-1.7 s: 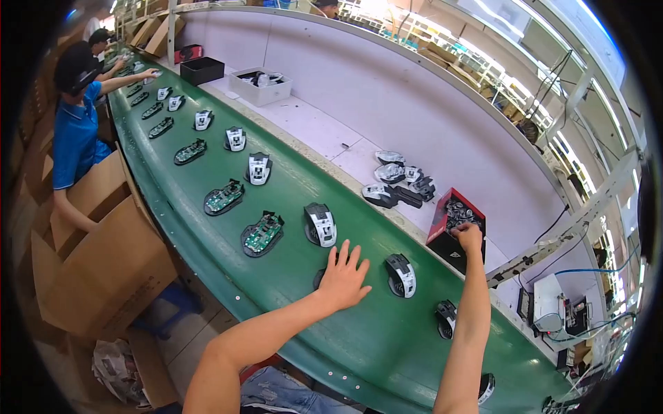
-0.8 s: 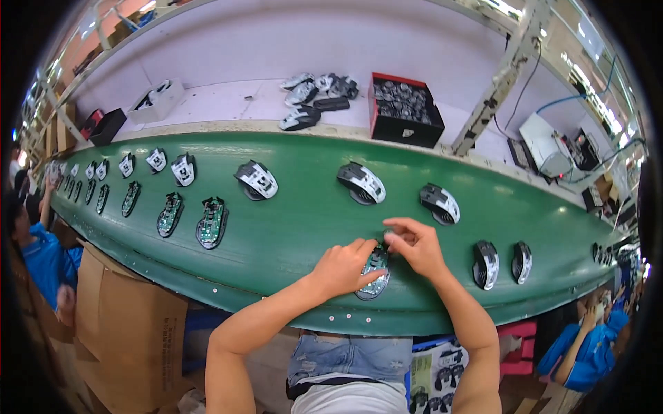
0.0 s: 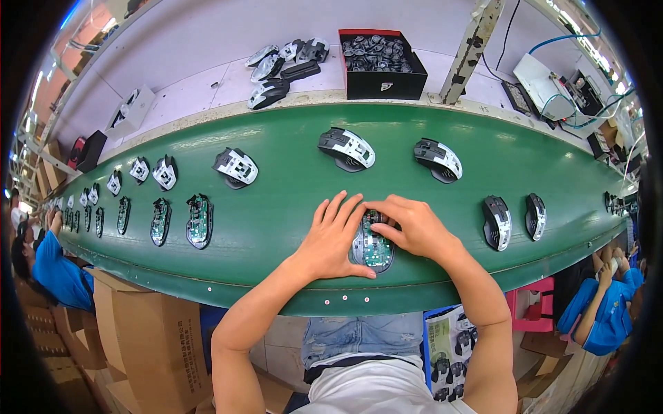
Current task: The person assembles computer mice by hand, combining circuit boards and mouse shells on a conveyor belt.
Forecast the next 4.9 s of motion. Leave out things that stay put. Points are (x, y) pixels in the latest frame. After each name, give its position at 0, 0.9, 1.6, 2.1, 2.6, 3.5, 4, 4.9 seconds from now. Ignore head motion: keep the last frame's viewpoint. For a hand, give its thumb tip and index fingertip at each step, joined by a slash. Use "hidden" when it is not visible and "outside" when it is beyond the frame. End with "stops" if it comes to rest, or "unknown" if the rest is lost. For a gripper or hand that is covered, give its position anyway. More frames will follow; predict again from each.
mouse base with green circuit board: (373, 242) (374, 243) (369, 245) (359, 251) (359, 251) hidden hidden hidden
black and silver mouse shell: (438, 159) (438, 159) (433, 160) (419, 207) (410, 253) (397, 248) (470, 220) (486, 232)
right hand: (375, 232)/(367, 206) (380, 228)/(375, 209) (419, 166)/(426, 137) (412, 226)/(419, 189) (403, 266)/(414, 232) (405, 236)/(399, 212) (470, 227)/(480, 200) (352, 76)/(364, 69)

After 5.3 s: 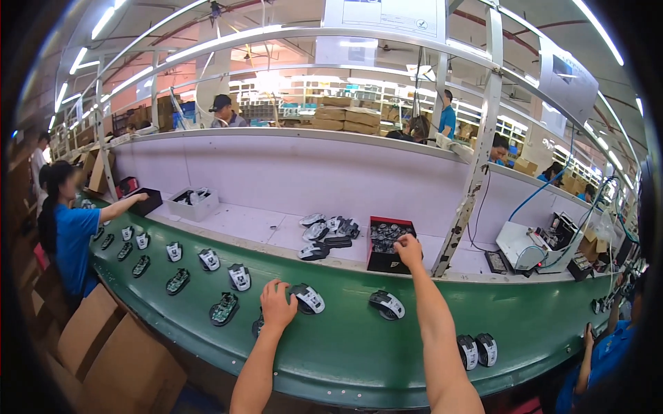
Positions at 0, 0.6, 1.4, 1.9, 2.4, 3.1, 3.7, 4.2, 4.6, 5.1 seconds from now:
mouse base with green circuit board: (258, 327) (309, 349) (366, 348) (365, 348) (365, 348) (363, 350) hidden hidden hidden hidden
black and silver mouse shell: (386, 304) (386, 304) (386, 304) (386, 304) (386, 304) (385, 336) (371, 345) (374, 342) (380, 350) (358, 363)
small black scroll wheel: (397, 244) (374, 328) (376, 336) (370, 340) (371, 339) (361, 339) hidden hidden hidden hidden
left hand: (292, 297)/(285, 286) (315, 359)/(301, 330) (364, 374)/(362, 334) (371, 376)/(364, 337) (369, 377)/(363, 335) (362, 372)/(350, 346) (344, 341)/(339, 335) (335, 338)/(330, 331) (335, 334)/(329, 329) (352, 373)/(359, 351)
right hand: (394, 243)/(399, 239) (376, 329)/(370, 323) (376, 343)/(375, 333) (374, 345)/(374, 335) (374, 338)/(370, 329) (376, 340)/(379, 320) (364, 352)/(371, 327) (365, 351)/(363, 335) (367, 361)/(380, 330) (354, 370)/(366, 336)

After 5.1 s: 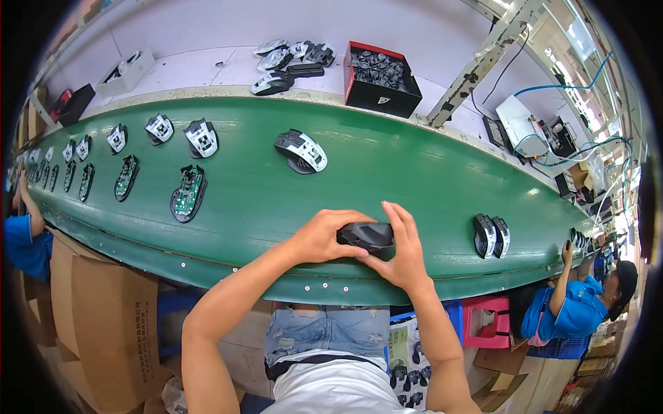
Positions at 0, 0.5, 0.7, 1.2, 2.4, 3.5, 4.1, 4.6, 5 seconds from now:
black and silver mouse shell: (366, 236) (369, 248) (412, 227) (444, 216) (444, 216) (444, 216) (444, 216) (444, 216) hidden
left hand: (366, 255)/(373, 223) (361, 263)/(370, 233) (352, 245)/(347, 208) (208, 251)/(197, 244) (216, 237)/(215, 225) (215, 228)/(212, 210) (249, 233)/(242, 217) (246, 235)/(235, 223) (232, 296)/(233, 296)
right hand: (366, 249)/(387, 207) (362, 263)/(381, 230) (424, 220)/(433, 204) (348, 255)/(347, 234) (390, 252)/(392, 247) (388, 250)/(388, 243) (327, 310)/(318, 309) (265, 275)/(262, 275) (299, 259)/(303, 263)

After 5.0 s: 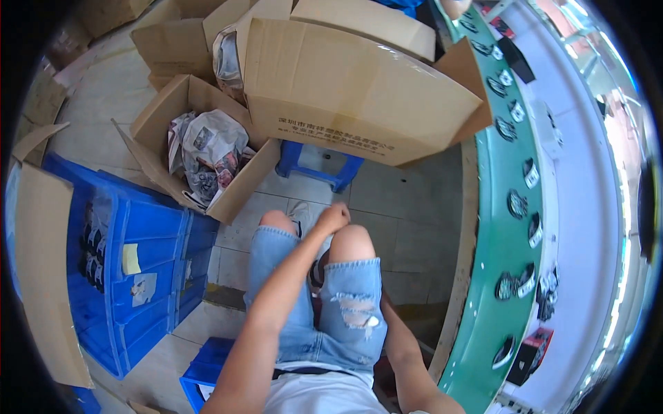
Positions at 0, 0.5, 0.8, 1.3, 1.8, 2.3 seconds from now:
left hand: (347, 217)/(345, 217) (332, 274)/(322, 265) (324, 268)/(320, 268) (323, 260)/(325, 264) (331, 252)/(329, 255) (341, 275)/(337, 278)
right hand: (376, 290)/(370, 293) (356, 284)/(352, 290) (336, 269)/(333, 276) (335, 267)/(331, 267) (327, 278)/(328, 274) (320, 288)/(322, 282)

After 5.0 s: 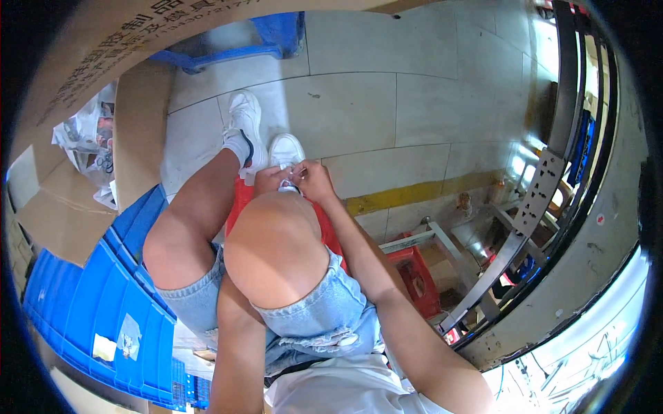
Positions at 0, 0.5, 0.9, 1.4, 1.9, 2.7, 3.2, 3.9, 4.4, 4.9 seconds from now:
left hand: (297, 169)/(296, 171) (307, 174)/(296, 166) (304, 162)/(302, 159) (302, 179)/(299, 174) (290, 183)/(287, 185) (264, 260)/(266, 260) (226, 245)/(223, 246) (353, 245)/(351, 234) (429, 399)/(431, 393) (457, 360)/(470, 361)
right hand: (299, 175)/(302, 173) (299, 182)/(301, 177) (310, 165)/(306, 156) (315, 167)/(315, 167) (324, 182)/(327, 182) (317, 161)/(313, 169) (329, 171)/(323, 174) (373, 301)/(386, 290) (417, 385)/(419, 385) (417, 382)/(421, 382)

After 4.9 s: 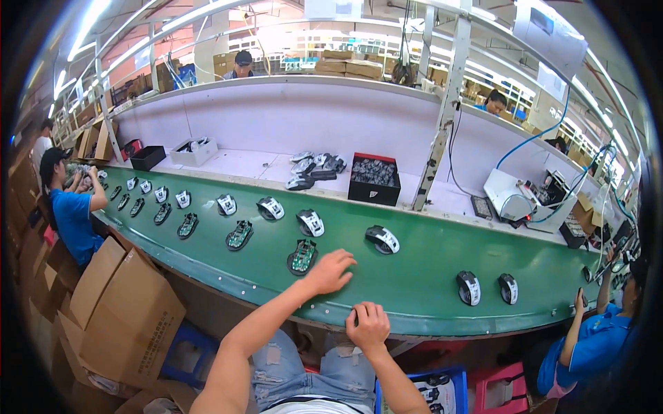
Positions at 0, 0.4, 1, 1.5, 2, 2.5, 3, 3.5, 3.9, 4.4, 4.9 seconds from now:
mouse base with green circuit board: (302, 257) (302, 257) (302, 257) (305, 261) (364, 270) (360, 269) (361, 274) (363, 274) (365, 282) hidden hidden
black and silver mouse shell: (382, 239) (382, 239) (382, 239) (382, 239) (382, 239) (382, 239) (382, 239) (384, 240) (385, 250) (367, 276) (367, 275)
small black scroll wheel: hidden hidden (363, 171) (348, 259) (372, 252) (357, 246) (352, 249) (351, 254) (351, 254) hidden hidden
left hand: (349, 276)/(353, 262) (363, 286)/(367, 273) (368, 291)/(374, 278) (314, 283)/(308, 252) (360, 290)/(362, 259) (355, 290)/(358, 251) (356, 292)/(357, 252) (356, 291)/(354, 254) (353, 294)/(346, 269) (345, 269)/(343, 261) (347, 270)/(346, 264)
right hand: (356, 312)/(356, 308) (363, 236)/(362, 234) (364, 178)/(367, 172) (357, 260)/(351, 258) (370, 264)/(378, 251) (366, 262)/(367, 249) (364, 265)/(363, 253) (390, 241)/(395, 222) (381, 255)/(390, 239) (365, 283)/(372, 260) (371, 270)/(374, 261)

